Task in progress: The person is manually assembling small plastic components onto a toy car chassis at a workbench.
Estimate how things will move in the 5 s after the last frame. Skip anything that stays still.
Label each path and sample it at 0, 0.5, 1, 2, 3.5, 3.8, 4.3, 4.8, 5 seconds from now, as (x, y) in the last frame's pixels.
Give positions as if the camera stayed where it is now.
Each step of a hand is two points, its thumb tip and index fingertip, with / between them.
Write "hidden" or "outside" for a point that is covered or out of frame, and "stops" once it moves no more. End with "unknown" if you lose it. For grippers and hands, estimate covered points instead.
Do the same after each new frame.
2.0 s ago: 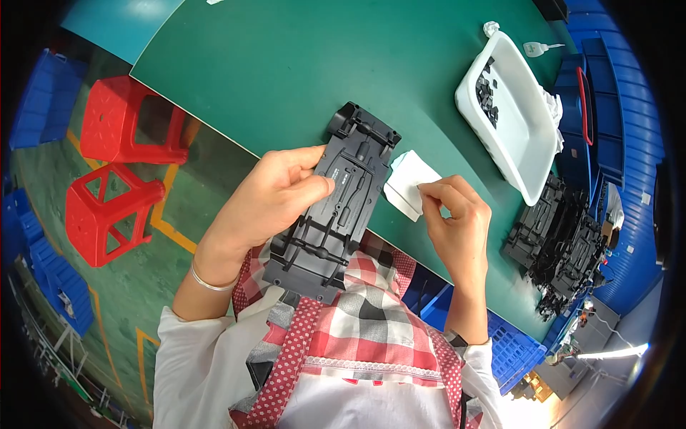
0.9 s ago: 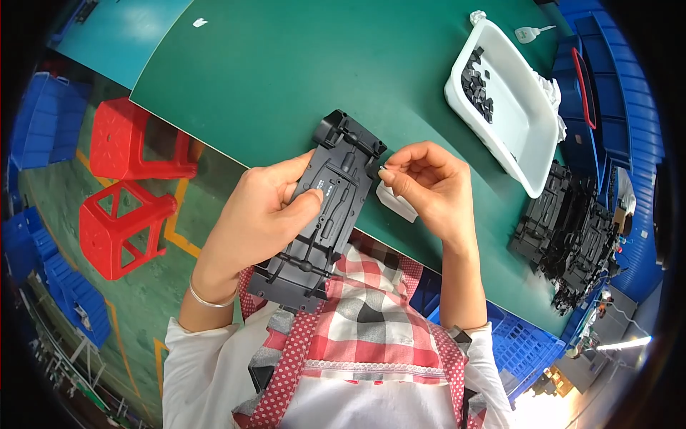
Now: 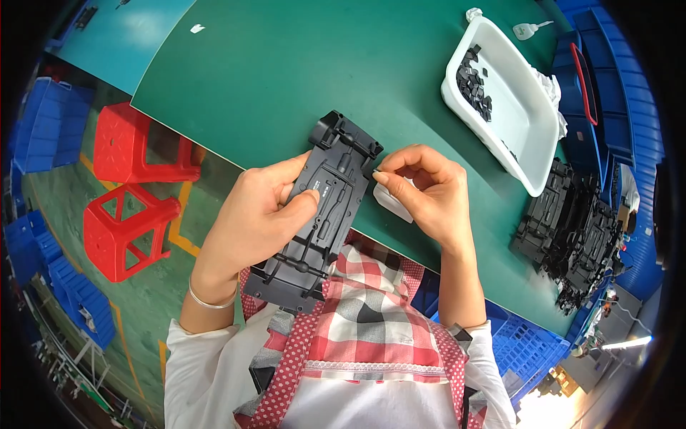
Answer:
black toy car chassis: (318, 212) (317, 212) (321, 211) (331, 197) hidden hidden hidden hidden hidden
black toy car chassis: hidden hidden hidden hidden outside outside (304, 41) (267, 97) (285, 162)
small black plastic piece: (369, 169) (368, 169) (369, 171) (383, 160) hidden hidden hidden hidden hidden
small black plastic piece: hidden hidden hidden hidden hidden hidden hidden (507, 112) (500, 140)
left hand: (311, 193)/(336, 170) (312, 194)/(334, 169) (313, 197)/(331, 161) (319, 184)/(337, 155) outside outside (293, 58)/(277, 63) (277, 78)/(279, 73) (286, 138)/(311, 138)
right hand: (380, 178)/(384, 169) (377, 175)/(383, 171) (381, 182)/(384, 176) (386, 206)/(395, 181) (599, 268)/(603, 261) (505, 143)/(509, 127) (481, 115)/(479, 104) (513, 113)/(507, 102) (507, 137)/(501, 130)

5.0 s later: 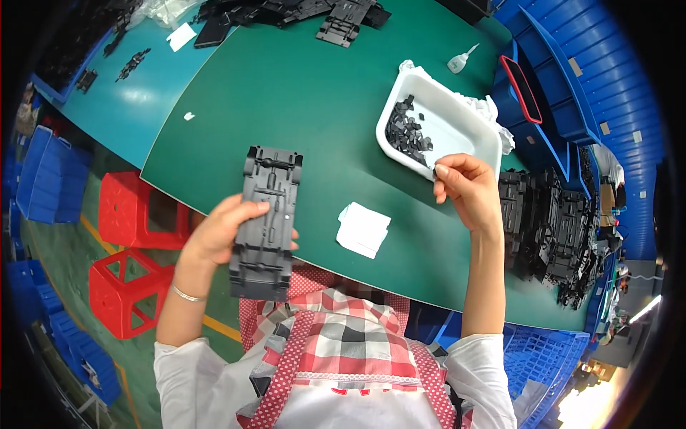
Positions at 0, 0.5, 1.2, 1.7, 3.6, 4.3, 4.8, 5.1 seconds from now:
black toy car chassis: (266, 222) (290, 246) (304, 227) (302, 227) (294, 233) stops
small black plastic piece: (435, 172) (382, 217) (370, 227) (368, 227) (296, 176) stops
left hand: (264, 203)/(284, 202) (283, 227)/(314, 239) (278, 235)/(319, 219) (280, 239)/(316, 217) (269, 218)/(315, 226) stops
right hand: (440, 168)/(435, 163) (389, 221)/(384, 214) (380, 229)/(377, 226) (377, 230)/(373, 227) (301, 180)/(305, 174) (301, 181)/(305, 174) (304, 180)/(304, 175) (304, 182)/(300, 176)

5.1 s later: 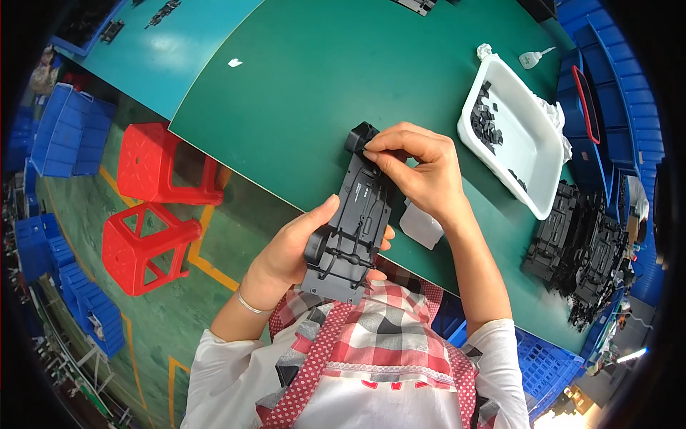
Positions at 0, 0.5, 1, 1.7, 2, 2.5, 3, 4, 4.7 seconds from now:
black toy car chassis: (356, 214) (359, 215) (364, 216) (373, 219) (376, 219) (375, 220) (366, 216) (356, 213) (334, 228)
small black plastic piece: (363, 149) (366, 147) (372, 147) (377, 154) (379, 156) (378, 158) (374, 154) (361, 144) (337, 246)
left hand: (331, 192)/(379, 208) (334, 191)/(383, 207) (340, 189)/(389, 208) (357, 197)/(395, 227) (360, 205)/(396, 229) (360, 203)/(394, 232) (345, 189)/(391, 209) (331, 180)/(385, 196) (297, 260)/(338, 247)
right hand: (374, 156)/(371, 148) (376, 154)/(372, 147) (378, 157)/(376, 145) (387, 160)/(388, 154) (391, 162)/(392, 156) (392, 164)/(389, 157) (387, 165)/(384, 145) (370, 150)/(373, 142) (350, 251)/(352, 248)

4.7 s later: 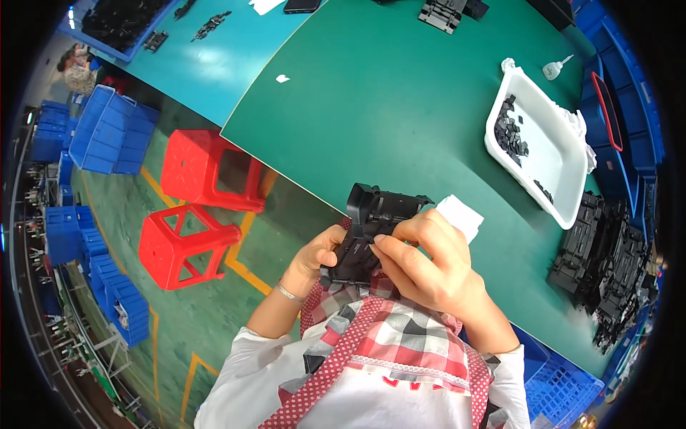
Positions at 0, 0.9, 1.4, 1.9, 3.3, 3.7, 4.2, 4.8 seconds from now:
black toy car chassis: (370, 231) (384, 210) (390, 210) (396, 213) (398, 213) (392, 221) stops
small black plastic piece: hidden (523, 148) (500, 200) (474, 224) (461, 226) (461, 205) (430, 188) (429, 187)
left hand: (333, 257)/(372, 250) (340, 213)/(405, 219) (356, 200)/(410, 209) (366, 203)/(413, 212) (370, 198)/(416, 207) (365, 207)/(413, 219) stops
right hand: (382, 247)/(383, 241) (529, 151)/(533, 151) (506, 204)/(505, 193) (479, 228)/(476, 224) (469, 231)/(467, 227) (469, 211)/(466, 204) (438, 190)/(436, 182) unknown

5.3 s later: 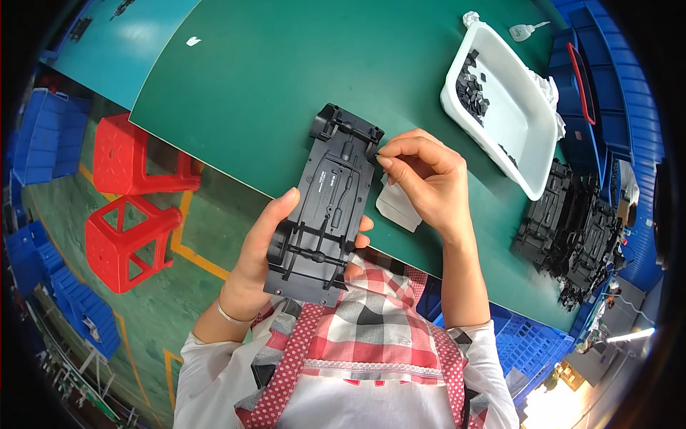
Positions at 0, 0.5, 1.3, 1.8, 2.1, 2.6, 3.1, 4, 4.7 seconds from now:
black toy car chassis: (327, 202) (327, 202) (327, 203) (329, 204) (330, 200) (453, 175) (611, 253) hidden hidden
black toy car chassis: hidden hidden hidden hidden hidden outside outside (372, 7) (313, 101)
left hand: (291, 186)/(351, 193) (291, 185)/(352, 192) (290, 184)/(353, 192) (293, 185)/(357, 192) (295, 187)/(358, 193) (392, 186)/(419, 175) outside (326, 106)/(315, 63) (308, 90)/(301, 77)

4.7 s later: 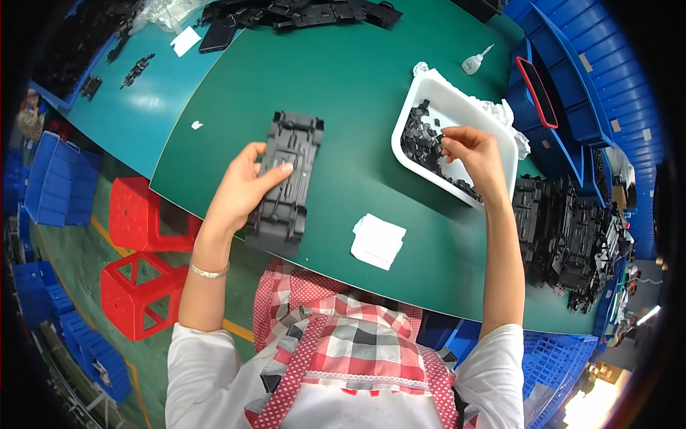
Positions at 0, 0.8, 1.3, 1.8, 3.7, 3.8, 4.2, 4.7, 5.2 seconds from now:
black toy car chassis: (286, 180) (303, 271) (305, 268) (307, 264) (300, 259) (298, 260) (295, 265) stops
small black plastic piece: (441, 136) (448, 144) (450, 139) (422, 198) (366, 219) (340, 213) (319, 208) stops
left hand: (289, 165)/(283, 154) (313, 255)/(313, 231) (315, 254)/(314, 228) (310, 262)/(313, 228) (315, 261)/(322, 233) stops
right hand: (446, 142)/(442, 134) (451, 154)/(449, 145) (452, 142)/(448, 136) (426, 204)/(421, 197) (376, 225)/(374, 220) (350, 215)/(349, 207) (326, 210)/(327, 203) stops

